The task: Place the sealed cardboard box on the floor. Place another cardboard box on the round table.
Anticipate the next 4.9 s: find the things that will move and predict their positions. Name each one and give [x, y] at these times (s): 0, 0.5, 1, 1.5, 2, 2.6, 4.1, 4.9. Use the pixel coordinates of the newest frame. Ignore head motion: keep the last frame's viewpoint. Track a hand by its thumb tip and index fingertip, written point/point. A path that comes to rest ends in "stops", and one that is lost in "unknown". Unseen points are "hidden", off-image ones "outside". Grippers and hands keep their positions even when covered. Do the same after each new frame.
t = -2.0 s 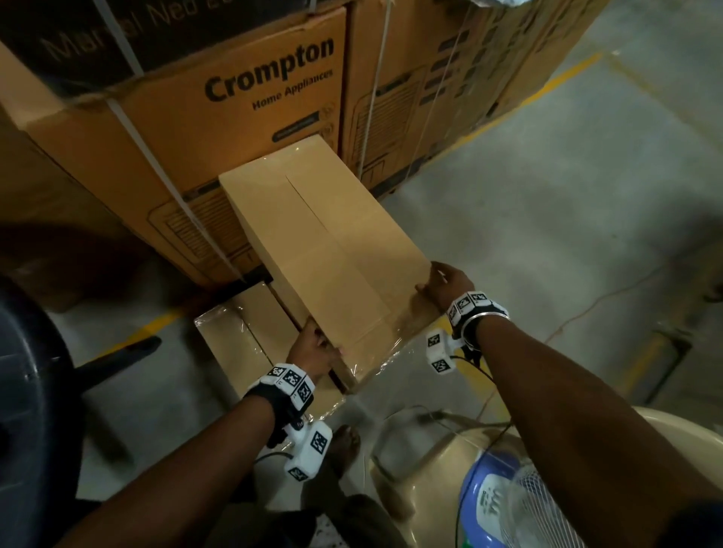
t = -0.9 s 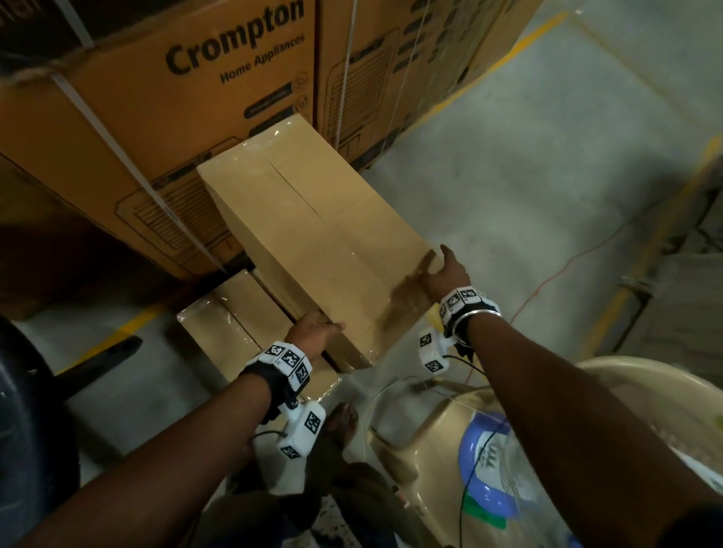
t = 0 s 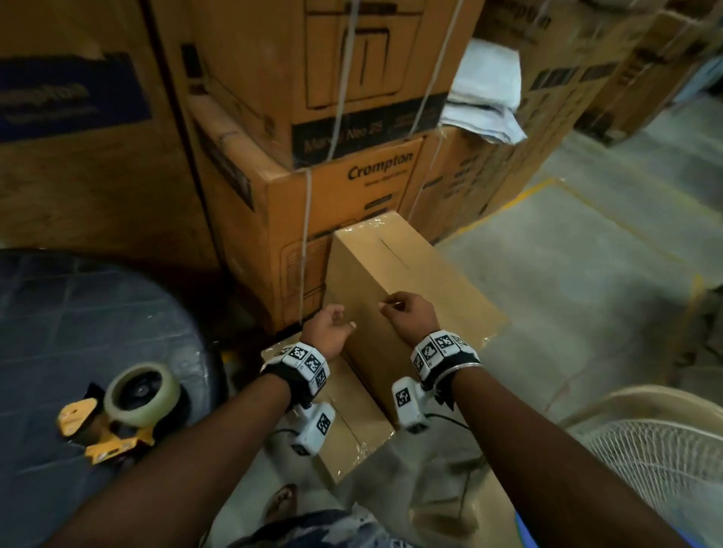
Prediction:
left hand: [352, 324]/[343, 310] [209, 395]/[189, 375] outside unknown
right hand: [378, 305]/[381, 305] [256, 376]/[259, 372] outside unknown

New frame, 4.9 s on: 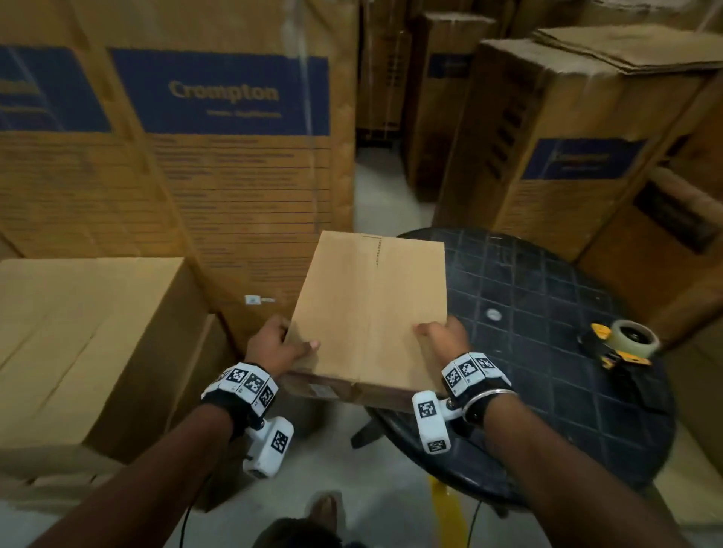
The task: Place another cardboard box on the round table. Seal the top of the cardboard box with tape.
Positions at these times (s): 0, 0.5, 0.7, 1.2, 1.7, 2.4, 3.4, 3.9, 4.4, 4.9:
small cardboard box with white label: [371, 314] [466, 321] [483, 324] [518, 344] [524, 350] [519, 351] [523, 350] [521, 356] stops
orange tape dispenser with tape roll: [620, 347] [620, 347] [620, 347] [620, 347] [620, 347] [621, 352] [630, 335] [648, 299] [576, 283] [565, 280]
left hand: [321, 345]/[298, 337] [420, 336]/[402, 319] [440, 344]/[426, 328] [502, 369]/[476, 354] [529, 367]/[490, 342] [549, 373]/[531, 338] [556, 371]/[537, 334] [546, 345]/[532, 336] [516, 278]/[531, 284] [510, 281]/[522, 284]
right hand: [415, 324]/[428, 324] [511, 328]/[520, 330] [528, 334]/[534, 333] [573, 363]/[566, 352] [575, 365]/[572, 354] [638, 357]/[631, 377] [640, 341]/[627, 363] [681, 304]/[642, 338] [604, 286]/[582, 326] [591, 283]/[567, 325]

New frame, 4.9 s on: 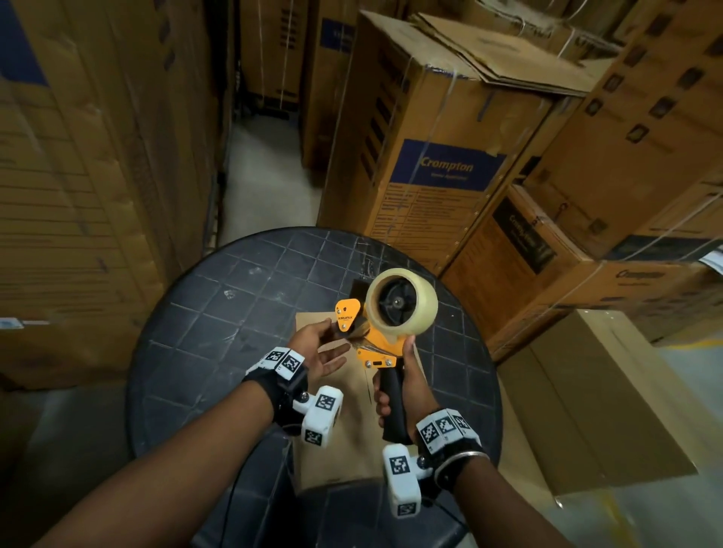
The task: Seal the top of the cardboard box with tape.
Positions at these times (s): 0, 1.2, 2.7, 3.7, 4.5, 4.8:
orange tape dispenser with tape roll: [387, 328] [376, 325] [396, 318] [389, 326] [382, 328] [387, 346]
left hand: [332, 323]/[344, 328] [327, 316]/[334, 332] [352, 301]/[349, 303] [355, 308]/[348, 311] [350, 311]/[347, 313] [357, 316]/[346, 314]
right hand: [412, 336]/[379, 391] [401, 331]/[374, 387] [412, 320]/[385, 365] [398, 331]/[370, 378] [390, 332]/[371, 379] [398, 354]/[378, 403]

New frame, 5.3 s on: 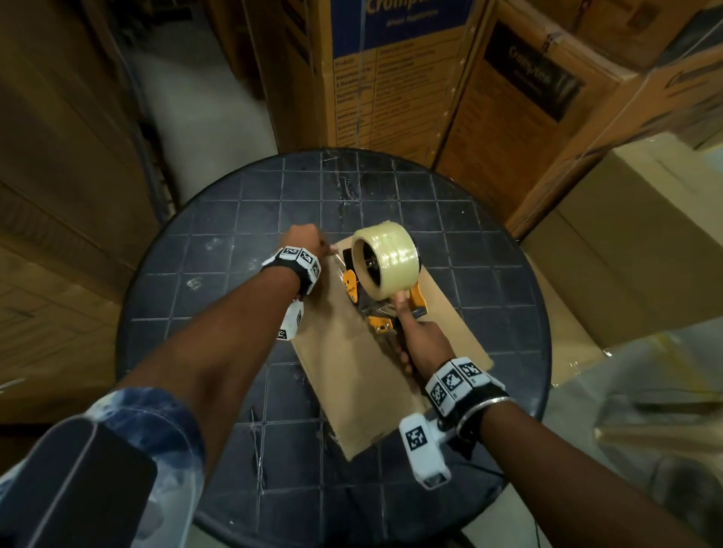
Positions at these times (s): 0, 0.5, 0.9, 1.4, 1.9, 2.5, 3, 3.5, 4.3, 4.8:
small cardboard box with white label: [376, 341] [371, 342] [370, 345] [372, 345] [381, 346] [396, 356] [404, 361] [398, 337] [400, 336] [408, 341]
orange tape dispenser with tape roll: [383, 285] [388, 282] [386, 289] [405, 332] [406, 326] [428, 361] [455, 388] [444, 359] [463, 384] [474, 402]
left hand: [334, 246]/[319, 254] [345, 285]/[350, 256] [343, 286]/[346, 259] [347, 293]/[352, 261] [360, 321]/[365, 295] [375, 342]/[379, 312] [380, 339]/[379, 310] [379, 322]/[381, 297] [391, 340]/[385, 305] [393, 344]/[388, 308]
right hand: [396, 291]/[394, 349] [403, 283]/[398, 348] [405, 294]/[402, 355] [422, 342]/[416, 391] [426, 340]/[416, 384] [460, 381]/[434, 402] [487, 414]/[460, 451] [481, 385]/[445, 416] [499, 417]/[465, 447] [510, 439]/[483, 471]

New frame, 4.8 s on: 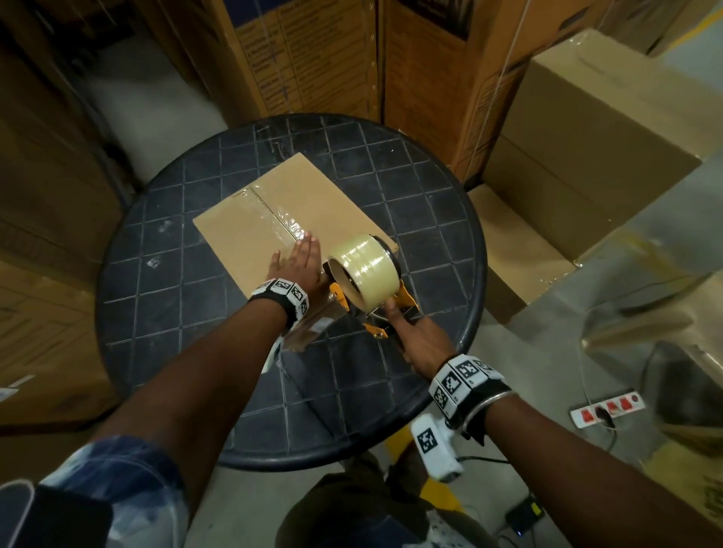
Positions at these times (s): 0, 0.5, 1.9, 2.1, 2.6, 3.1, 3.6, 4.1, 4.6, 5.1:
small cardboard box with white label: [295, 244] [296, 244] [300, 240] [303, 240] [301, 244] [302, 240] [297, 248] [254, 285] [233, 305] [241, 296]
orange tape dispenser with tape roll: [366, 287] [382, 313] [388, 315] [402, 312] [436, 298] [438, 294] [421, 281] [318, 298] [233, 305] [208, 323]
left hand: [320, 269]/[313, 240] [335, 266]/[315, 242] [353, 295]/[361, 271] [348, 304]/[355, 307] [363, 289]/[364, 272] [357, 293]/[323, 245] [345, 304]/[319, 256] [282, 360]/[267, 299] [239, 353]/[177, 339] [238, 354]/[155, 351]
right hand: [385, 302]/[394, 348] [403, 327]/[415, 368] [414, 326]/[422, 362] [424, 322]/[431, 362] [461, 308]/[446, 351] [462, 305]/[447, 345] [443, 289]/[428, 334] [335, 297]/[357, 344] [243, 299]/[287, 347] [218, 312]/[272, 345]

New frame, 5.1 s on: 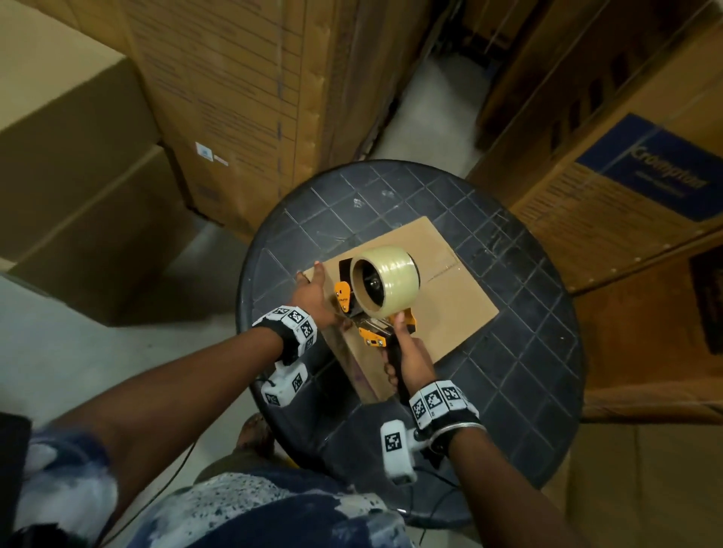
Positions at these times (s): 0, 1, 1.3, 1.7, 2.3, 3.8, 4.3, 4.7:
orange tape dispenser with tape roll: [378, 302] [367, 285] [368, 279] [370, 280] [378, 274] [354, 289] stops
left hand: [347, 324]/[315, 258] [315, 286]/[323, 290] [307, 276]/[323, 286] [312, 279]/[318, 284] [319, 266]/[334, 281] [306, 246]/[302, 250] [313, 254]/[307, 258] [316, 248]/[296, 271]
right hand: [399, 310]/[382, 357] [391, 290]/[371, 345] [391, 285]/[370, 340] [397, 285]/[376, 341] [402, 281]/[376, 336] [374, 298]/[366, 351] stops

